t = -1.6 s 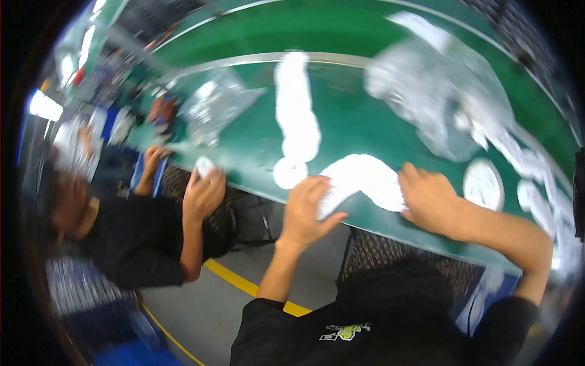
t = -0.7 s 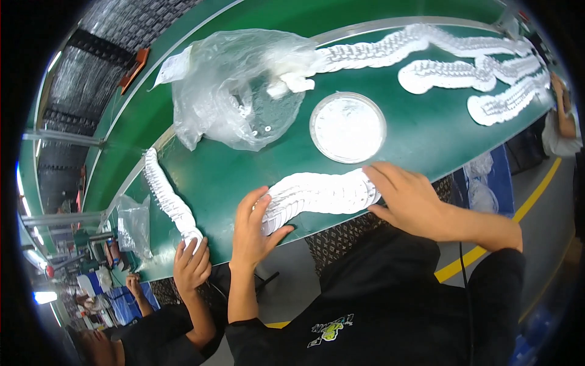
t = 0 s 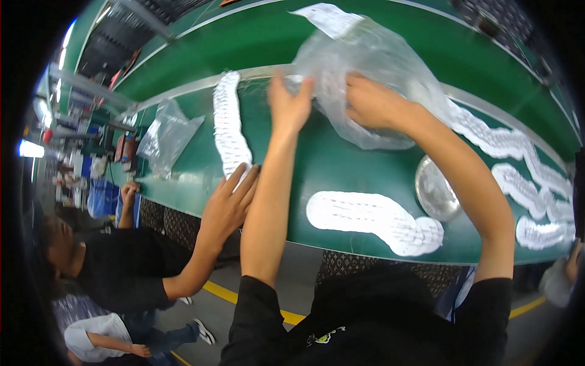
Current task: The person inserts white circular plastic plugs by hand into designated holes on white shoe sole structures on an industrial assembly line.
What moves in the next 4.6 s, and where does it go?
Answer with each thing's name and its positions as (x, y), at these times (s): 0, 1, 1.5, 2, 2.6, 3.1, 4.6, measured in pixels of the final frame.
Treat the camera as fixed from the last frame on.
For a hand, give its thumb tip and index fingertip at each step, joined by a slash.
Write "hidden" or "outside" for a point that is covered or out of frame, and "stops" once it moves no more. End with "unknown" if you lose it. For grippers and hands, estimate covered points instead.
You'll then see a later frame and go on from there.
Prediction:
large clear plastic bag of plugs: (370, 82) (343, 73) (338, 123) stops
handful of white plastic plugs: hidden (274, 102) (411, 107) (419, 238) (442, 273) hidden hidden
white round plug with stem: hidden hidden hidden hidden (475, 272) (465, 202) (460, 188)
left hand: (304, 78)/(282, 71) (285, 85)/(256, 77) (390, 162)/(366, 114) (410, 209)/(457, 219) (449, 246)/(453, 261) (448, 304)/(438, 311) (406, 311)/(408, 307)
right hand: (349, 111)/(346, 101) (357, 91)/(355, 84) (447, 79)/(442, 77) (425, 247)/(428, 242) (481, 276)/(482, 275) (472, 214)/(474, 205) (468, 197)/(469, 187)

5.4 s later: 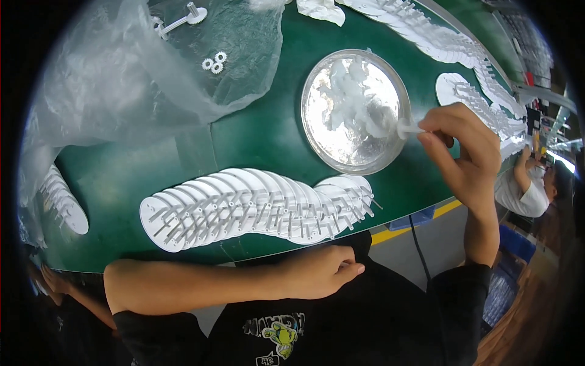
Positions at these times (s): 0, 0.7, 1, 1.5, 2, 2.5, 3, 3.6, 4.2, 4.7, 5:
white round plug with stem: (406, 129) (396, 205) (390, 98) (388, 103) (383, 107) (388, 206) (376, 200) hidden hidden hidden hidden
white round plug with stem: hidden hidden hidden hidden hidden hidden hidden (365, 264) (424, 135) (378, 108) (399, 111)
left hand: (359, 272)/(345, 275) (371, 260)/(345, 269) (369, 262)/(342, 271) (368, 264)/(340, 273) (367, 263)/(341, 272) (368, 262)/(341, 270) (370, 269)/(346, 271) (369, 272)/(374, 256) (365, 267)/(364, 249) (347, 267)/(353, 262) (352, 263)/(354, 264)
right hand: (422, 136)/(425, 124) (411, 211)/(414, 206) (410, 107)/(408, 96) (408, 111)/(403, 99) (403, 116)/(397, 106) (405, 212)/(406, 206) (400, 224)/(394, 205) (402, 262)/(409, 246) (435, 152)/(440, 142) (397, 116)/(393, 105) (416, 120)/(415, 112)

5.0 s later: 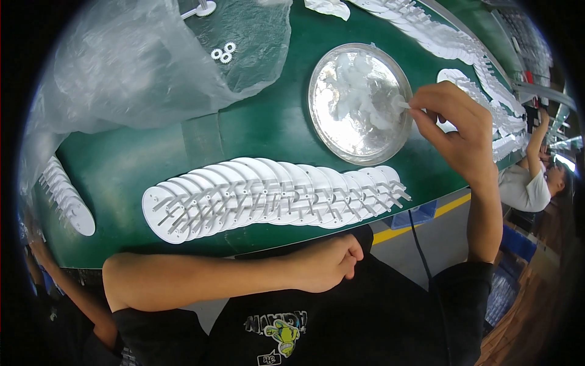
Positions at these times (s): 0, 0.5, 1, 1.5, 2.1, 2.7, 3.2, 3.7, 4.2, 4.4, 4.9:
white round plug with stem: (399, 104) (413, 199) (404, 209) (415, 182) (420, 186) hidden hidden hidden hidden hidden hidden
white round plug with stem: hidden hidden (359, 260) (363, 255) (369, 249) (398, 240) (436, 175) (380, 99) (389, 94) (380, 104) (417, 129)
left hand: (354, 261)/(356, 261) (354, 272)/(352, 264) (376, 275)/(344, 276) (394, 257)/(375, 259) (379, 264)/(366, 258) (399, 261)/(399, 237) (376, 275)/(383, 248) (357, 268)/(357, 268) (357, 266)/(359, 263) (357, 264)/(359, 262) (355, 258)/(358, 257)
right hand: (417, 113)/(415, 105) (428, 209)/(435, 202) (417, 218)/(420, 214) (432, 190)/(430, 183) (434, 195)/(440, 188) (414, 240)/(419, 214) (437, 181)/(444, 165) (397, 105)/(391, 94) (402, 102)/(402, 90) (397, 104)/(395, 92) (432, 138)/(439, 128)

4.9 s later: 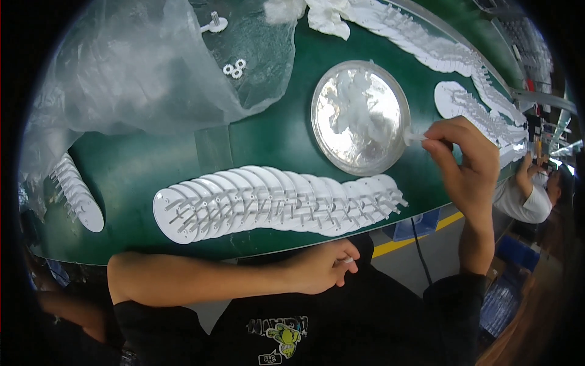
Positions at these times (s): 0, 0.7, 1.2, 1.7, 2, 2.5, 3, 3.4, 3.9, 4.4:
large clear plastic bag of plugs: (155, 66) (155, 66) (155, 66) (155, 66) (155, 66) (120, 78) (151, 67) stops
white round plug with stem: (409, 136) (392, 215) hidden hidden hidden hidden hidden hidden hidden hidden
white round plug with stem: (348, 261) (354, 267) (377, 282) (400, 106) (370, 97) (394, 103) (409, 130) (414, 150) (420, 130) (419, 135)
left hand: (351, 265)/(355, 264) (356, 274)/(357, 271) (374, 292)/(370, 277) (344, 116)/(372, 83) (201, 44)/(214, 10) (201, 31)/(204, 21) (334, 304)/(327, 299) (319, 276)/(323, 272) stops
right hand: (425, 145)/(431, 134) (405, 227)/(406, 219) (390, 283)/(389, 266) (413, 117)/(411, 104) (382, 108)/(379, 98) (408, 110)/(405, 101) (422, 143)/(421, 134) (429, 176)/(426, 158) (434, 154)/(432, 139) (435, 156)/(432, 141)

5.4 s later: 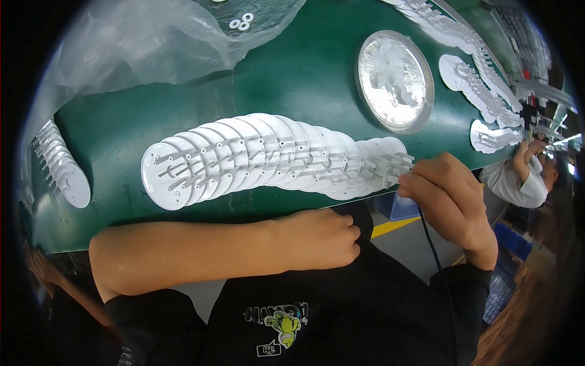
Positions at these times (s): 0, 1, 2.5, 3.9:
white round plug with stem: (401, 172) (387, 174) hidden hidden
white round plug with stem: hidden hidden (425, 97) (391, 178)
left hand: (331, 251)/(332, 246) (386, 259)/(397, 250) (350, 273)/(347, 265) (365, 276)/(357, 261)
right hand: (410, 194)/(410, 176) (398, 203)/(395, 179) (437, 109)/(437, 101) (403, 196)/(409, 178)

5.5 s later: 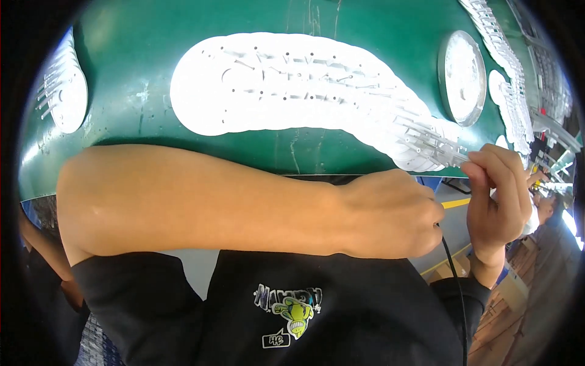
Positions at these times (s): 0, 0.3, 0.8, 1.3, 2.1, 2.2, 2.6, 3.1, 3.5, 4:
row of overlapping white discs with pins: (320, 84) (320, 84) (320, 84) (320, 84) (320, 84) (320, 84) (320, 84) (343, 117) (338, 123) (326, 112)
white round plug with stem: (461, 158) (452, 154) (450, 152) (446, 156) hidden hidden hidden hidden hidden hidden
left hand: (406, 240)/(402, 232) (409, 232)/(405, 223) (411, 224)/(405, 219) (410, 224)/(406, 217) (393, 228)/(397, 223) (392, 231)/(399, 225) (390, 239)/(394, 230) (396, 237)/(402, 228) (403, 243)/(409, 232) (407, 248)/(429, 235)
right hand: (459, 161)/(474, 151) (456, 162)/(468, 153) (456, 161)/(467, 150) (448, 167)/(464, 154) (452, 174)/(479, 146) (437, 180)/(469, 144) (400, 174)/(473, 134) (401, 174)/(464, 124) (403, 175)/(462, 126) (421, 158)/(443, 111)

